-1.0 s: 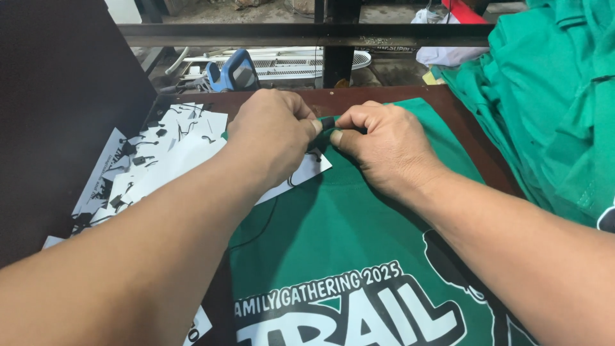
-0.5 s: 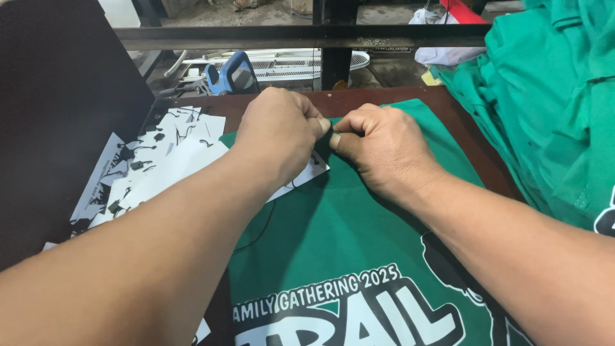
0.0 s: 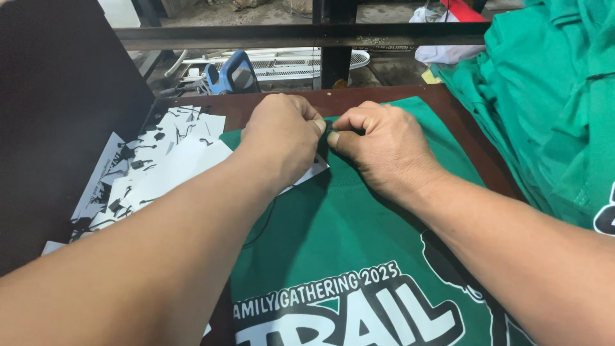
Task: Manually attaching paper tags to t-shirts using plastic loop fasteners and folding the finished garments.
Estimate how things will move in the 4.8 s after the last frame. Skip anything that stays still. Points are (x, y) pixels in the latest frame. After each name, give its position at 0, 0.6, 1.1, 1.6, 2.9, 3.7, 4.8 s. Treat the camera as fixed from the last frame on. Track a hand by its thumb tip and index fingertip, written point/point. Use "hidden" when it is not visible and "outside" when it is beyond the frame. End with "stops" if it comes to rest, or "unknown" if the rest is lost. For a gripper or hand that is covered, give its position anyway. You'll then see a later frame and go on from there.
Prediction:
green printed t-shirt: (351, 245) (352, 246) (352, 244) (353, 246) (351, 246) (349, 245) (382, 243)
white paper tag with black loop: (312, 170) (325, 167) (325, 166) hidden (291, 177) (296, 185) (305, 171)
left hand: (313, 119)/(318, 130) (310, 135)/(321, 141) (314, 133)/(323, 143) (313, 124)/(322, 141) (288, 120)/(296, 118) (286, 107)/(283, 112) (337, 191)/(296, 165)
right hand: (332, 138)/(331, 142) (341, 127)/(336, 123) (339, 130)/(339, 136) (341, 125)/(344, 133) (362, 114)/(355, 120) (418, 94)/(410, 95) (507, 34)/(485, 35)

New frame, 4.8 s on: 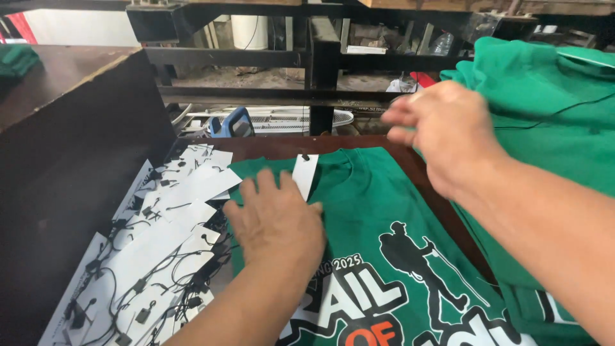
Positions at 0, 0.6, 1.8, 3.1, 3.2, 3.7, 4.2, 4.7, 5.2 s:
green printed t-shirt: (354, 250) (345, 262) (323, 248) (325, 244) (329, 241) (349, 227) (561, 72) outside outside
white paper tag with black loop: (304, 177) (304, 177) (304, 177) (304, 177) (304, 177) (294, 195) (383, 97) (556, 58) (559, 55)
left hand: (317, 204)/(287, 185) outside/(394, 260) (323, 259)/(330, 264) (375, 322)/(378, 274) (372, 311)/(377, 264) (367, 296)/(376, 282) (562, 146)/(549, 165) outside outside
right hand: (417, 101)/(405, 101) (420, 239)/(412, 252) (510, 202)/(467, 209) (365, 196)/(370, 173) (367, 188)/(366, 155) (380, 172)/(379, 124) (562, 21)/outside outside outside

